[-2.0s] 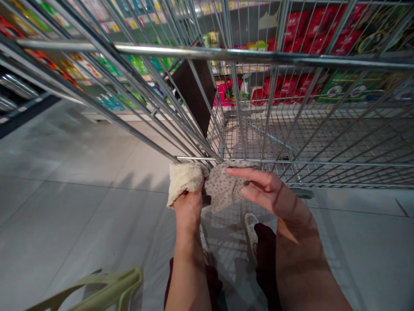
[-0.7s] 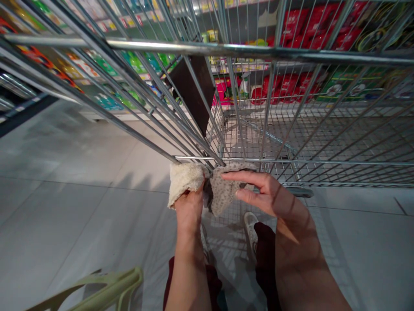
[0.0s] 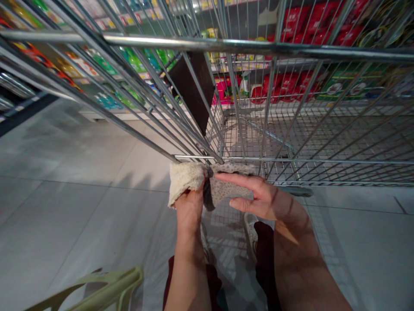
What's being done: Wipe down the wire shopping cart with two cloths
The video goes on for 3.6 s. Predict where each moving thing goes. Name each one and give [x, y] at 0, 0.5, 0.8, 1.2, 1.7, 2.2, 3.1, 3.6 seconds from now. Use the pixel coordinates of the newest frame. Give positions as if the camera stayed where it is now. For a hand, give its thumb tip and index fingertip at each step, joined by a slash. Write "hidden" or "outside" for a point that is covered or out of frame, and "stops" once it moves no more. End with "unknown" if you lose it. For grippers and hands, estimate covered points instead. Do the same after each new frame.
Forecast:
cream cloth: [186, 179] [187, 179] [190, 180] [194, 181] [195, 181] [196, 182] [192, 182] [191, 181]
grey dotted cloth: [226, 186] [230, 184] [228, 185] [236, 185] [239, 189] [232, 185] stops
left hand: [202, 174]/[189, 166] [203, 176]/[192, 166] [207, 178]/[199, 169] [209, 180]/[202, 169] [209, 180]/[204, 168] [210, 181]/[211, 170] [205, 182]/[204, 175] [203, 182]/[202, 172]
right hand: [228, 202]/[215, 176] [222, 203]/[214, 185] [227, 196]/[214, 182] [226, 198]/[219, 186] [229, 196]/[225, 185] [232, 186]/[221, 177] [229, 191]/[219, 181] [228, 194]/[218, 181]

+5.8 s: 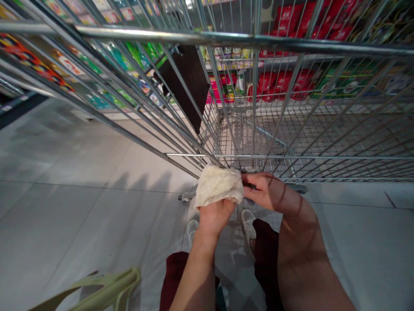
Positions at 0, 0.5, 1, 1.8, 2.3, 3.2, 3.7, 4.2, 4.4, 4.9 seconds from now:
cream cloth: [219, 185] [223, 185] [206, 181] [213, 183] [208, 181] [227, 241] [238, 274] [255, 290] outside hidden
grey dotted cloth: [248, 186] [249, 187] [239, 190] [242, 191] [242, 189] [228, 214] outside outside outside hidden
wire shopping cart: [254, 105] [254, 105] [254, 105] [254, 105] [254, 105] [254, 105] [254, 105] [326, 135] [326, 143] outside
left hand: [229, 190]/[235, 181] [232, 190]/[239, 182] [224, 178]/[221, 171] [227, 185]/[231, 179] [226, 179]/[224, 175] unknown
right hand: [237, 190]/[231, 183] [239, 192]/[236, 188] [239, 186]/[230, 176] [234, 188]/[230, 184] [232, 183]/[227, 183] [241, 201]/[231, 189] outside unknown

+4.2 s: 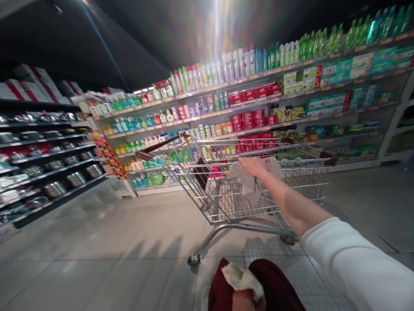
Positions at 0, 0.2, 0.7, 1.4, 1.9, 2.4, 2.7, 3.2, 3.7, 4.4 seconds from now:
cream cloth: [243, 280] [235, 273] [201, 172] [197, 194] [182, 195] [179, 198] [178, 198] stops
grey dotted cloth: [252, 175] [253, 176] [274, 193] [261, 204] [241, 208] [298, 203] [342, 196] [324, 194] [240, 201] [280, 199]
wire shopping cart: [246, 185] [245, 187] [255, 201] [234, 204] [215, 208] [218, 210] [223, 211] [220, 206] stops
left hand: [266, 292]/[262, 293] [245, 268]/[248, 280] [225, 173]/[219, 172] [224, 175]/[220, 181] [205, 181]/[201, 188] [202, 183]/[199, 190] [202, 183]/[199, 189] stops
right hand: [240, 159]/[241, 163] [240, 162]/[244, 167] [252, 174]/[256, 181] [236, 181]/[241, 186] [225, 189]/[230, 191] [290, 183]/[292, 187] [329, 173]/[335, 182] [319, 173]/[317, 183] [231, 182]/[233, 187] [271, 181]/[273, 186]

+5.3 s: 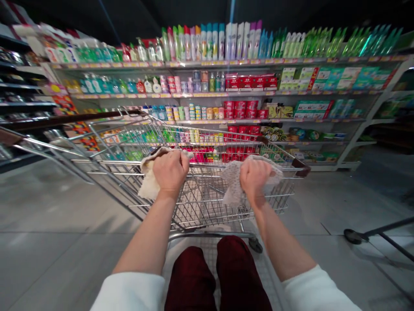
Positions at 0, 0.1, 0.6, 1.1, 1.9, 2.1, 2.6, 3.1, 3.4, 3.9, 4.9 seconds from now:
cream cloth: [151, 175] [149, 174] [151, 173] [184, 174] [160, 172] [133, 174] [125, 177] [122, 180] [116, 179] [125, 180] [129, 177]
grey dotted cloth: [246, 179] [225, 179] [235, 179] [242, 179] [241, 179] [241, 179] [242, 179] [205, 181] [174, 187] [187, 184] [306, 181]
left hand: [182, 154]/[180, 161] [181, 154]/[180, 161] [182, 154]/[180, 161] [216, 155]/[211, 161] [179, 156]/[177, 161] [140, 154]/[140, 160] [130, 152]/[133, 162] [131, 152]/[135, 161] [132, 152]/[135, 161] [131, 154]/[132, 162] [129, 159]/[126, 166]
right hand: [246, 162]/[244, 170] [224, 161]/[224, 168] [228, 162]/[230, 168] [234, 161]/[233, 168] [236, 162]/[236, 169] [235, 162]/[236, 169] [239, 162]/[239, 170] [189, 169]/[196, 164] [148, 174]/[151, 167] [175, 179]/[169, 177] [299, 177]/[287, 174]

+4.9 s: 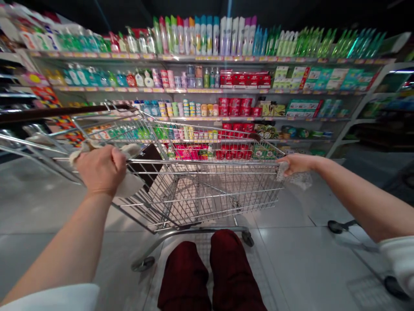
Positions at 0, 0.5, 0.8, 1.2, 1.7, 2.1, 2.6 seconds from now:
cream cloth: [120, 174] [118, 176] [114, 179] stops
grey dotted cloth: [294, 175] [292, 179] [272, 182] [237, 186] [176, 184] [150, 186] [214, 185]
wire shopping cart: [197, 179] [197, 180] [196, 185] [192, 186] [187, 185] [184, 184] [192, 186]
left hand: [120, 156]/[117, 163] [117, 154]/[114, 164] [115, 154]/[112, 164] [114, 153]/[117, 163] stops
right hand: [288, 172]/[277, 170] [271, 169]/[272, 167] [253, 175]/[253, 171] [222, 177]/[219, 174] [150, 176]/[146, 161] [132, 180]/[123, 168] [203, 180]/[201, 177]

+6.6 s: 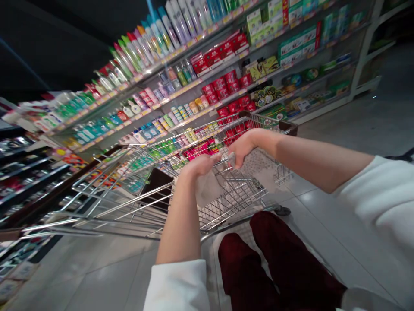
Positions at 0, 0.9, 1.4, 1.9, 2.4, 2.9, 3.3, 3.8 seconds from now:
grey dotted cloth: [271, 160] [247, 168] stops

